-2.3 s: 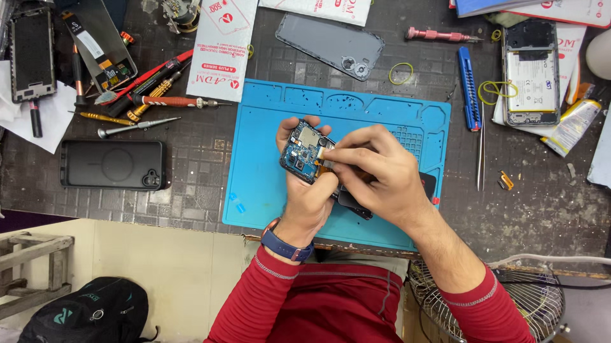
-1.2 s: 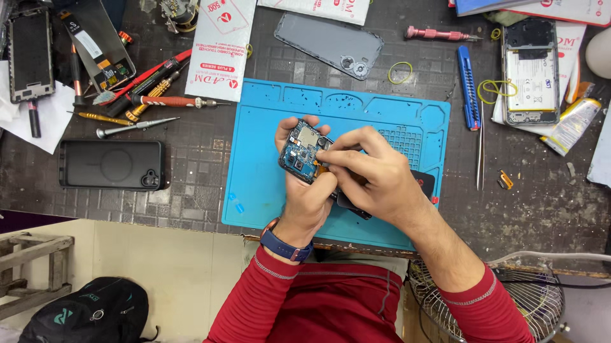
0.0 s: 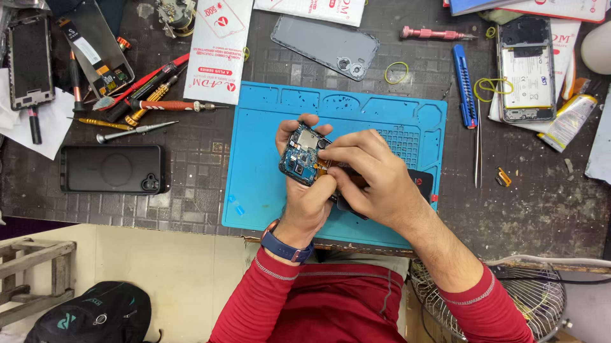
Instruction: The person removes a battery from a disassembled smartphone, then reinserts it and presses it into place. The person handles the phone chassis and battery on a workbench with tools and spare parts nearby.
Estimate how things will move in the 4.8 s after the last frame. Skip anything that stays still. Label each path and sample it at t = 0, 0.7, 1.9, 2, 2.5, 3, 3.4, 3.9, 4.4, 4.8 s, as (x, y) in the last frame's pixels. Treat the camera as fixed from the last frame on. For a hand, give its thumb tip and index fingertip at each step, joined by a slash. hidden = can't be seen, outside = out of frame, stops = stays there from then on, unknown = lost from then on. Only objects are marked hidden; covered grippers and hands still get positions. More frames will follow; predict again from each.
left hand: (331, 177)/(298, 123) (331, 177)/(301, 122) (329, 176)/(300, 121) (329, 177)/(299, 122) (324, 179)/(297, 121) (303, 159)/(297, 115) (326, 154)/(302, 114) (323, 149)/(299, 114) (320, 151)/(296, 117) (311, 149)/(282, 124)
right hand: (333, 169)/(325, 154) (334, 168)/(322, 151) (338, 167)/(324, 149) (337, 171)/(323, 154) (337, 178)/(319, 158) (351, 177)/(335, 147) (358, 170)/(350, 140) (387, 171)/(368, 144) (359, 224)/(384, 145) (367, 216)/(377, 158)

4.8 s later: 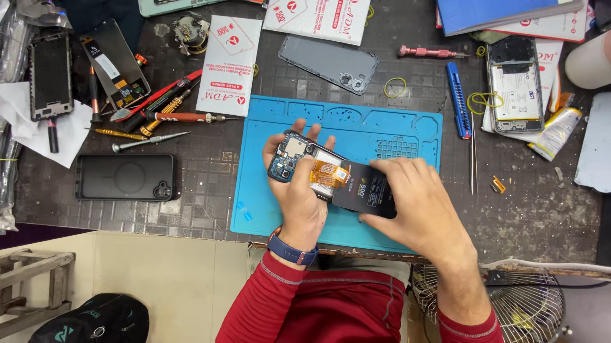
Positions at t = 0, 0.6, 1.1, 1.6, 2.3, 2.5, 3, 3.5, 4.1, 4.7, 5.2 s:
open smartphone chassis: (317, 171) (333, 166) (331, 176) (342, 176) stops
black replacement screen with orange ribbon: (384, 193) (418, 175) (417, 175) (424, 173) stops
left hand: (312, 156)/(286, 133) (324, 152)/(295, 129) (284, 168)/(296, 154) (327, 203)/(291, 140) (330, 200)/(291, 155) (328, 199)/(291, 157) (327, 201)/(321, 167) (332, 202)/(323, 165) (332, 204)/(320, 175) (330, 204)/(322, 174) (326, 203)/(318, 179)
right hand: (367, 219)/(374, 163) (399, 205)/(400, 148) (403, 205)/(406, 145) (411, 202)/(413, 149) stops

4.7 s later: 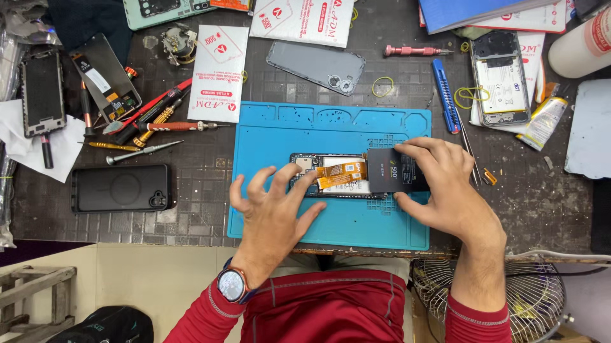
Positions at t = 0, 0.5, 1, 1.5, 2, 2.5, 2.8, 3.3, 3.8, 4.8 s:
small orange flex connector: (490, 176) (490, 176) (490, 176) (490, 176) (490, 176) (490, 176) (490, 176) (497, 177) (479, 186) hidden
right hand: (399, 200)/(399, 149) (399, 199)/(399, 148) (397, 199)/(398, 149) (398, 199)/(401, 150) (468, 206)/(468, 150) (529, 180)/(531, 171) (487, 191)/(499, 186) (494, 193)/(498, 196) (477, 196)/(481, 199) (333, 201)/(339, 195)

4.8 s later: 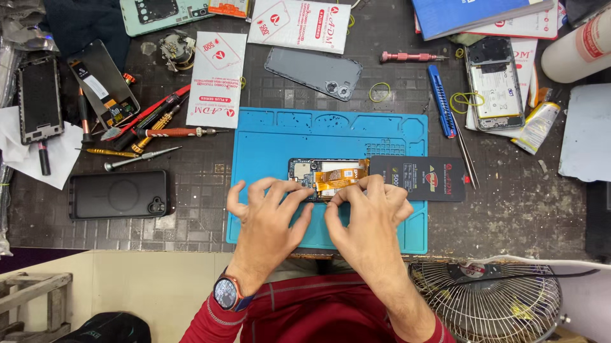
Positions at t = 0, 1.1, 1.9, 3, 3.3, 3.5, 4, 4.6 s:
right hand: (331, 207)/(337, 201) (328, 203)/(335, 201) (338, 208)/(347, 195) (327, 203)/(332, 193) stops

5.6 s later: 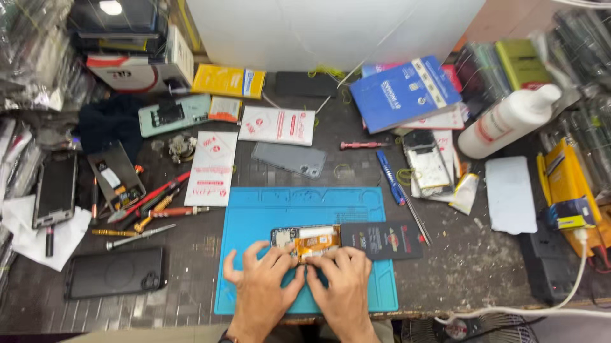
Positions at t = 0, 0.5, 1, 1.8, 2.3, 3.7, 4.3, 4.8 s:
small orange flex connector: (304, 261) (304, 251) (308, 244) stops
left hand: (301, 268)/(291, 261) (301, 261)/(295, 252) (303, 255)/(298, 246) (302, 254)/(300, 245) (300, 255)/(300, 244) (306, 252)/(298, 246) stops
right hand: (310, 271)/(312, 259) (310, 260)/(314, 246) (312, 253)/(317, 241) (312, 252)/(314, 242) (315, 255)/(316, 244) (318, 252)/(320, 238) stops

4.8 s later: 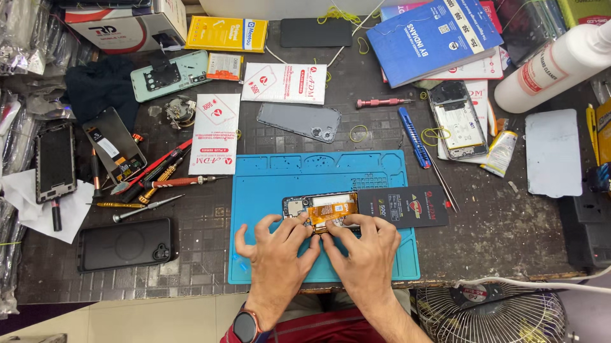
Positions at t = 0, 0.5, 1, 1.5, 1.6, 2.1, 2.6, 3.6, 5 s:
right hand: (326, 239)/(331, 225) (326, 239)/(330, 224) (326, 239)/(330, 224) (326, 238)/(329, 224) (326, 239)/(329, 223) (326, 239)/(329, 223) (325, 239)/(330, 224) (328, 239)/(332, 224) (401, 236)/(404, 183)

